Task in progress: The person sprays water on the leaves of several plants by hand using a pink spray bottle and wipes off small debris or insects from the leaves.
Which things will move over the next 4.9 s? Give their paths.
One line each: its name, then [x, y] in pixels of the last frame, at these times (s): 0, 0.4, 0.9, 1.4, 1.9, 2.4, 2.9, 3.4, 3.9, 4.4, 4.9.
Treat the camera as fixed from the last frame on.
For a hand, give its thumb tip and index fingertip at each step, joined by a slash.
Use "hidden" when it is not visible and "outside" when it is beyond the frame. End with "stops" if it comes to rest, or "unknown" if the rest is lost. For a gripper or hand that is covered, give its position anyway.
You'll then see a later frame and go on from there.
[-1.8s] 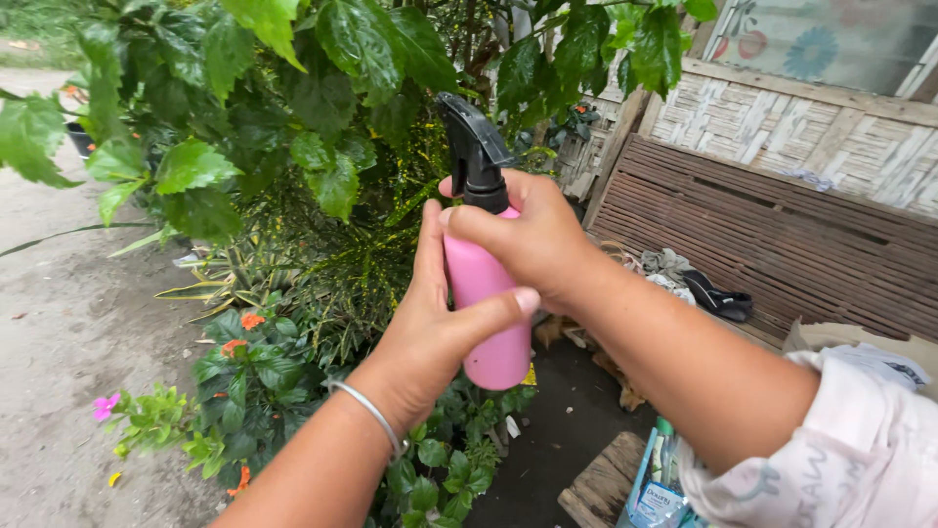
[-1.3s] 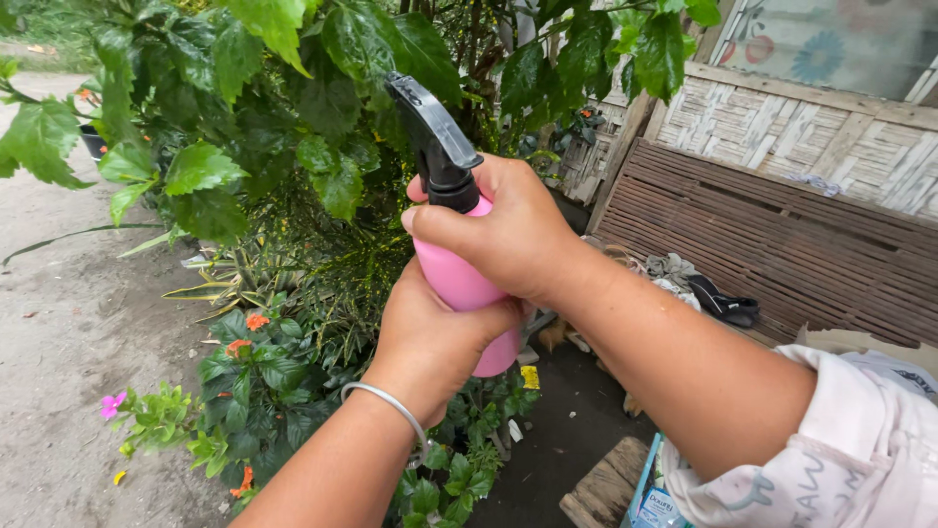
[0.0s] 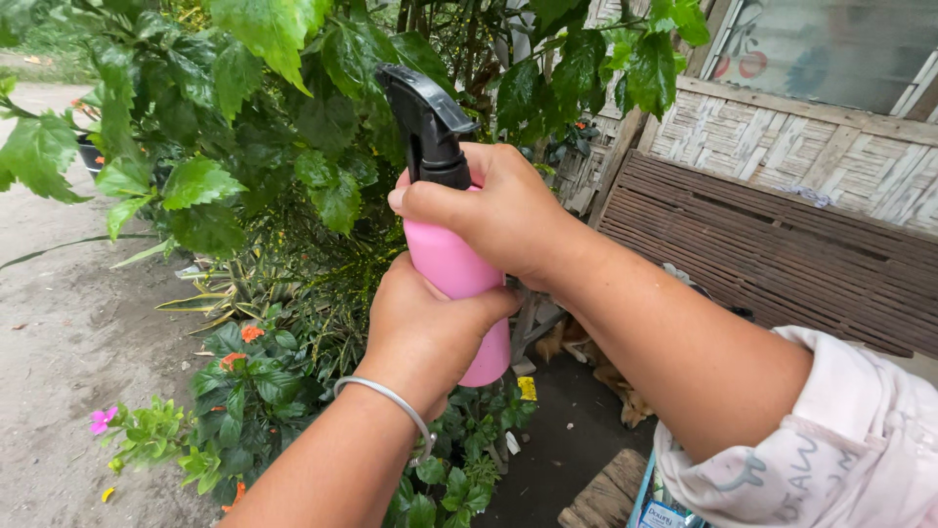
pink spray bottle: [451, 257] [460, 260] [480, 269] [496, 286] [497, 282] [497, 281] [499, 282] [514, 296] [517, 325] [479, 299] [464, 373]
left hand: [512, 298]/[484, 262] [509, 307]/[487, 278] [525, 318]/[503, 284] [526, 350]/[496, 303] [525, 354]/[506, 307] [526, 355]/[500, 294] [526, 350]/[496, 287] [544, 364]/[521, 302] [551, 389]/[524, 331] [517, 301]/[507, 294] [456, 263]/[449, 295]
right hand: [402, 204]/[405, 202] [424, 193]/[420, 194] [450, 190]/[454, 212] [481, 202]/[485, 221] [492, 206]/[502, 225] [488, 205]/[490, 219] [494, 203]/[497, 227] [500, 230]/[512, 246] [492, 259]/[509, 278] [500, 382]/[487, 323] [499, 433]/[486, 364]

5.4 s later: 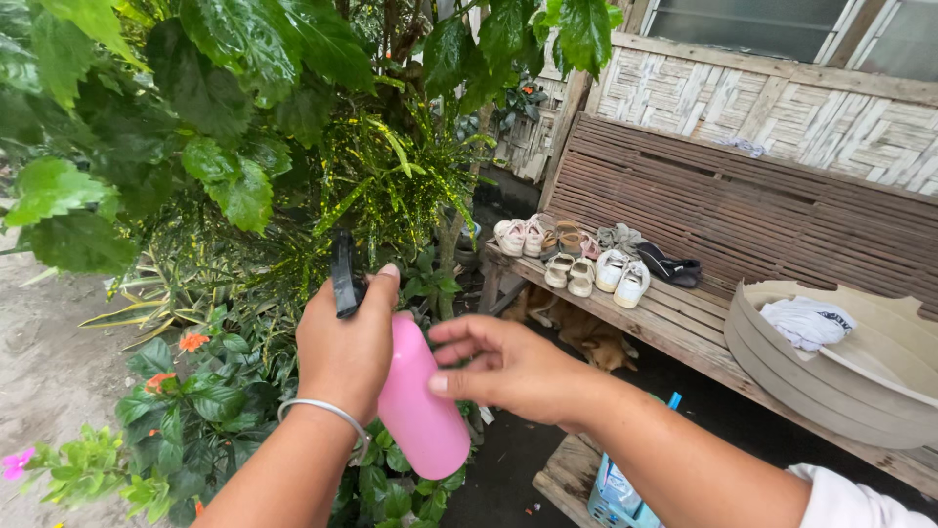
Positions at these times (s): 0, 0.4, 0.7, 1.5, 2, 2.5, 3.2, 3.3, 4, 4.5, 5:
pink spray bottle: [407, 370] [421, 388] [444, 387] [495, 333] [514, 318] [530, 307] [525, 335] [521, 326] [525, 333] [523, 297] [510, 242]
left hand: [389, 270]/[383, 290] [412, 287]/[402, 295] [473, 288]/[448, 274] [449, 269]/[438, 279] [457, 267]/[450, 273] [465, 267]/[458, 271] [450, 268]/[446, 272] [449, 267]/[445, 272] [446, 272]/[442, 278] [447, 272]/[443, 277] [436, 274]/[433, 276]
right hand: [438, 383]/[431, 339] [421, 366]/[406, 309] [420, 355]/[409, 304] [459, 286]/[458, 276] [482, 274]/[472, 252] [501, 259]/[492, 243] [487, 292]/[477, 279] [488, 287]/[473, 270] [484, 296]/[478, 285] [486, 234]/[479, 244] [502, 165]/[494, 164]

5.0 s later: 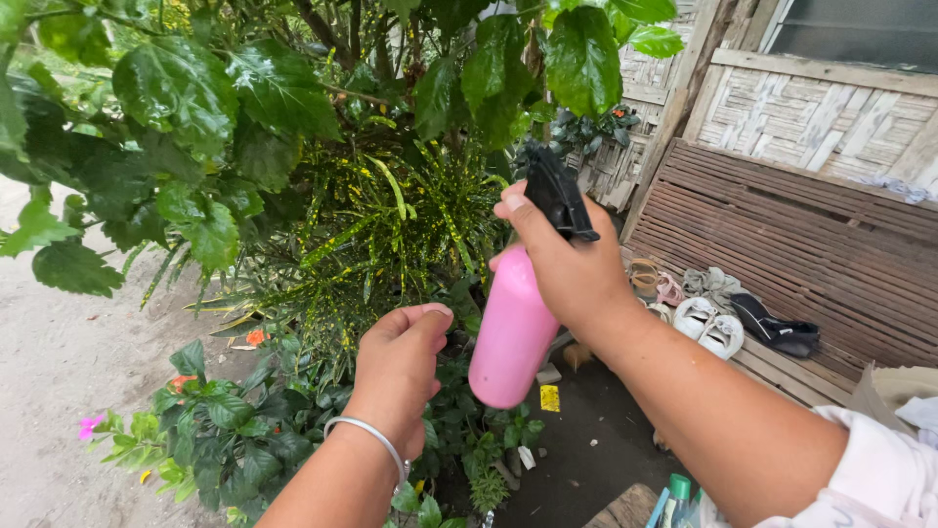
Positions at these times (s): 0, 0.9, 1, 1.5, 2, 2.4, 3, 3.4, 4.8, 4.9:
pink spray bottle: [520, 296] [491, 391] [471, 387] [422, 432] [394, 427] [393, 414] [395, 419] [389, 411] [363, 493] [367, 478]
left hand: [444, 316]/[446, 315] [508, 404]/[458, 297] [520, 410]/[466, 282] [443, 356]/[418, 310] [394, 311]/[400, 354] [373, 311]/[388, 336] [370, 317]/[386, 333] [360, 309]/[379, 329] [371, 369]/[367, 392] [369, 369]/[369, 395]
right hand: [519, 206]/[515, 204] [462, 299]/[469, 301] [442, 304]/[458, 302] [372, 386]/[398, 306] [439, 378]/[456, 330] [459, 414]/[475, 368] [459, 417]/[473, 377] [453, 423]/[467, 385] [446, 442]/[453, 412] [447, 439]/[454, 410]

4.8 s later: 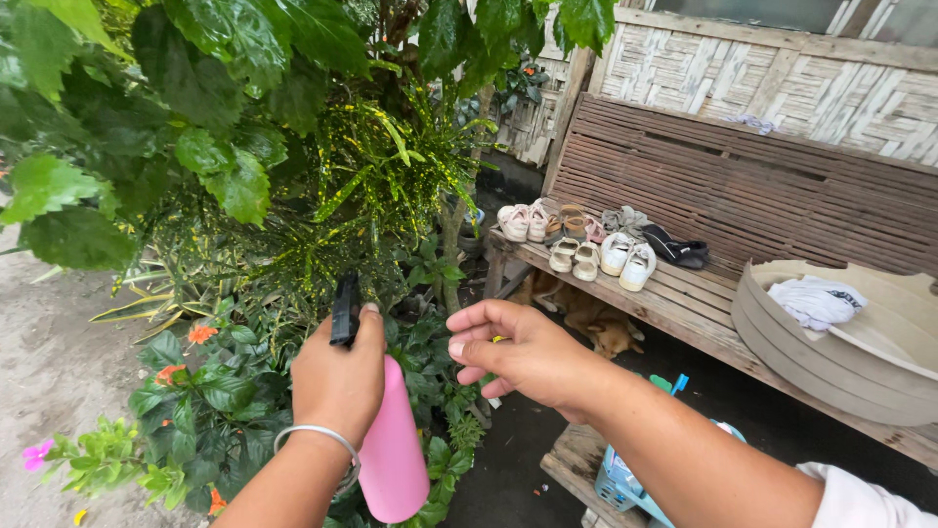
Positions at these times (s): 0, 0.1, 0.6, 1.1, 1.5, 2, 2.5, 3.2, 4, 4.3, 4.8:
pink spray bottle: [384, 414] [387, 400] [431, 380] [464, 409] [478, 395] [450, 441] [458, 456] [516, 446] [518, 521] outside outside
left hand: [373, 305]/[367, 331] [373, 304]/[371, 333] [439, 294]/[425, 305] [502, 325]/[467, 295] [397, 303]/[393, 304] [384, 336]/[400, 349] [366, 344]/[387, 358] [383, 364]/[403, 377] [374, 420]/[391, 434] [370, 420]/[388, 433] [338, 439]/[361, 451]
right hand: [456, 349]/[451, 332] [458, 347]/[452, 330] [432, 380]/[431, 320] [451, 342]/[440, 334] [450, 331]/[448, 337] [418, 384]/[415, 377] [429, 384]/[434, 396] [490, 380]/[494, 386] [480, 454]/[483, 464] [474, 468]/[478, 473] [428, 518]/[437, 520]

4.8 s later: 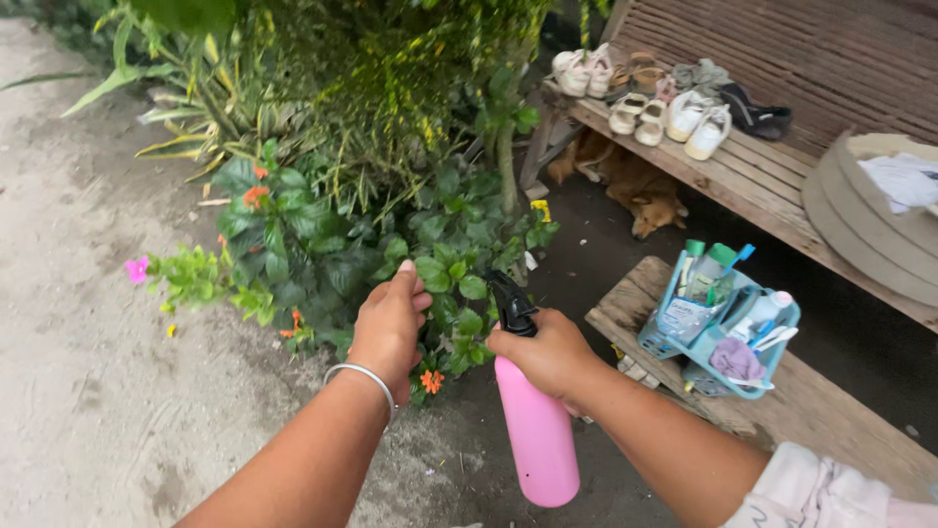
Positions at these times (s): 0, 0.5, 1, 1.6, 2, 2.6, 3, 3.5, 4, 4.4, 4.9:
pink spray bottle: [531, 396] [510, 404] [487, 346] [488, 340] [500, 334] [476, 362] [467, 393] [453, 409] [445, 392] [447, 421] [458, 433]
left hand: [406, 269]/[423, 283] [405, 299]/[411, 298] [426, 292]/[413, 270] [431, 320]/[420, 308] [433, 343]/[426, 332] [434, 356]/[433, 344] [455, 383]/[442, 347] [444, 369]/[451, 356] [444, 370]/[443, 348] [463, 384]/[452, 381] [481, 395]/[466, 392]
right hand: [494, 340]/[499, 343] [479, 363]/[479, 350] [468, 316]/[465, 301] [468, 308]/[471, 306] [481, 301]/[485, 298] [450, 338]/[446, 325] [439, 365]/[441, 348] [444, 403]/[450, 351] [451, 440]/[447, 396] [478, 402]/[468, 376] [499, 351]/[500, 337]

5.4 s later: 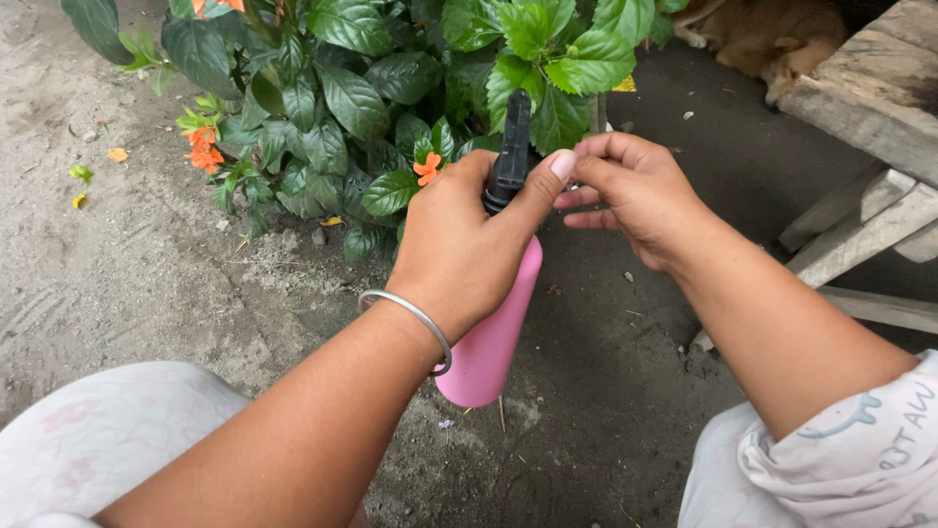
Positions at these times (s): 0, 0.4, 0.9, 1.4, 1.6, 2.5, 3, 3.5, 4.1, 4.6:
pink spray bottle: [498, 279] [490, 273] [469, 250] [467, 237] [467, 240] [458, 263] [458, 288] [449, 287] [425, 314] [446, 284]
left hand: [565, 161]/[518, 203] [546, 138]/[509, 192] [529, 120]/[500, 178] [514, 104]/[490, 165] [515, 106]/[488, 173] [504, 140]/[484, 180] [516, 183]/[493, 207] [495, 180]/[474, 212] [461, 208]/[437, 238] [468, 173]/[443, 194]
right hand: [572, 157]/[568, 158] [569, 165]/[567, 164] [571, 166]/[570, 163] [567, 163]/[583, 132] [566, 164]/[579, 132] [568, 169]/[589, 128] [575, 177]/[593, 138] [575, 186]/[588, 145] [588, 210]/[592, 178] [509, 268]/[488, 219]

